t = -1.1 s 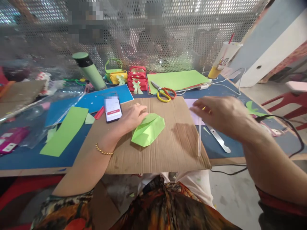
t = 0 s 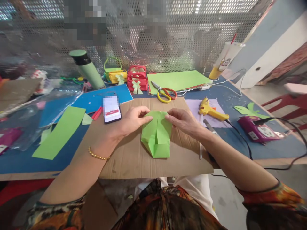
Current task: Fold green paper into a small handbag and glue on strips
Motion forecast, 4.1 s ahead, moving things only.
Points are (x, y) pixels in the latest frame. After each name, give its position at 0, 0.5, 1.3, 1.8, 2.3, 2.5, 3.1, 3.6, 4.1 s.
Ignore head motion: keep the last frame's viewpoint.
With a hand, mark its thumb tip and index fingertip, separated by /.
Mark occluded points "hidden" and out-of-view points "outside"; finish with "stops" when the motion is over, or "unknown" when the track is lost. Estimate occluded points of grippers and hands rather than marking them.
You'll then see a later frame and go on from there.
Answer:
folded green paper handbag: (157, 134) (160, 141) (164, 143) (163, 137) (164, 135) (164, 135) (164, 141) (163, 141) (156, 124)
left hand: (153, 118)/(151, 119) (160, 122)/(154, 127) (160, 121)/(152, 130) (166, 123)/(161, 122) (165, 125)/(160, 125) (165, 126)/(159, 126) (169, 128)/(161, 129) (168, 127)/(160, 129) unknown
right hand: (162, 115)/(166, 122) (161, 119)/(171, 126) (162, 114)/(171, 125) (163, 114)/(174, 122) (164, 112)/(176, 121) (165, 113)/(173, 121) (162, 117)/(170, 124) (162, 116)/(172, 125) (165, 116)/(167, 120)

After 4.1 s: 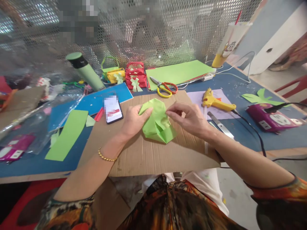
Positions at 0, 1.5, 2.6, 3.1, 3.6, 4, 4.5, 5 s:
folded green paper handbag: (157, 121) (156, 126) (157, 125) (158, 126) (158, 127) (159, 128) (161, 128) (163, 133)
right hand: (166, 112)/(168, 116) (162, 126)/(161, 124) (164, 121)/(163, 125) (166, 121)/(164, 123) (165, 119)/(164, 122) (164, 119)/(165, 122) (165, 115)/(167, 119) (161, 125)/(157, 110)

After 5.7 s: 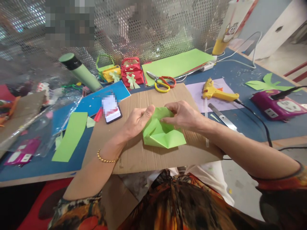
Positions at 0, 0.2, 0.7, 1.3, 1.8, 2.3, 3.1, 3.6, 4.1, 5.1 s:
left hand: (162, 105)/(144, 122) (161, 116)/(152, 122) (157, 123)/(155, 123) (154, 120)/(153, 123) (167, 129)/(156, 95) (154, 124)/(156, 95) (151, 122)/(161, 102) (154, 122)/(158, 100) (157, 123)/(154, 126) (157, 120)/(155, 122)

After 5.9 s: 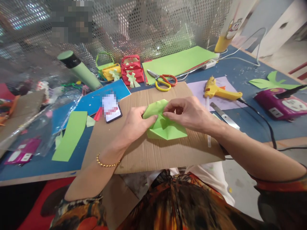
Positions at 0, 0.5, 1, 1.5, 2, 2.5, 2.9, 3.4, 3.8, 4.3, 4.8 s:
folded green paper handbag: (163, 122) (163, 123) (163, 123) (162, 124) (160, 121) (162, 123) (166, 127) (167, 131) (165, 132) (162, 130) (160, 129)
left hand: (159, 117)/(155, 120) (158, 117)/(152, 123) (159, 118)/(155, 122) (160, 118)/(159, 118) (156, 114)/(154, 116) (156, 115)/(154, 118) (159, 119)/(158, 117) (162, 118)/(163, 110) (159, 119)/(160, 114) (155, 117)/(147, 125) (155, 117)/(148, 126)
right hand: (165, 114)/(167, 117) (167, 117)/(165, 119) (167, 115)/(165, 118) (161, 118)/(164, 125) (162, 120)/(166, 128) (161, 117)/(164, 106) (166, 120)/(165, 115) (158, 118)/(170, 121) (160, 119)/(164, 118) (161, 126)/(159, 117) (165, 109)/(166, 101)

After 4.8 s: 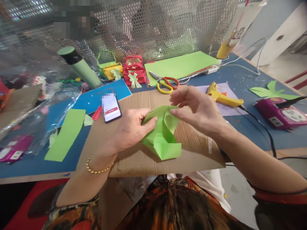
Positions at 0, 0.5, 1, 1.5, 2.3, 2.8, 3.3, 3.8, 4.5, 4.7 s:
folded green paper handbag: (161, 133) (158, 140) (157, 141) (158, 142) (158, 143) (158, 146) (158, 149) (160, 150) (161, 146) (162, 146)
left hand: (156, 119)/(149, 128) (158, 125)/(150, 135) (157, 127)/(145, 133) (156, 127)/(146, 134) (157, 129)/(148, 135) (160, 131)/(147, 137) (161, 134)/(147, 138) (162, 134)/(149, 139) (163, 132)/(152, 139) (165, 131)/(152, 139)
right hand: (167, 112)/(168, 104) (164, 128)/(160, 134) (167, 132)/(164, 140) (165, 132)/(168, 138) (163, 133)/(165, 137) (165, 136)/(164, 138) (163, 133)/(164, 137) stops

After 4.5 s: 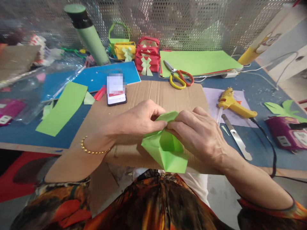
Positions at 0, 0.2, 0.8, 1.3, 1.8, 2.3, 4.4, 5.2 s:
folded green paper handbag: (165, 142) (166, 142) (163, 138) (165, 139) (170, 138) (178, 130) (168, 128) (177, 127)
left hand: (171, 128)/(158, 133) (173, 127)/(158, 133) (173, 124)/(159, 129) (168, 125)/(157, 130) (170, 123)/(162, 129) (179, 121)/(170, 123) (158, 115)/(161, 119) (161, 120)/(163, 122)
right hand: (172, 127)/(170, 132) (173, 128)/(170, 133) (166, 135)/(171, 135) (180, 121)/(175, 119) (169, 122)/(171, 119) (176, 117)/(175, 114) (167, 112)/(173, 113) (173, 114)/(178, 117)

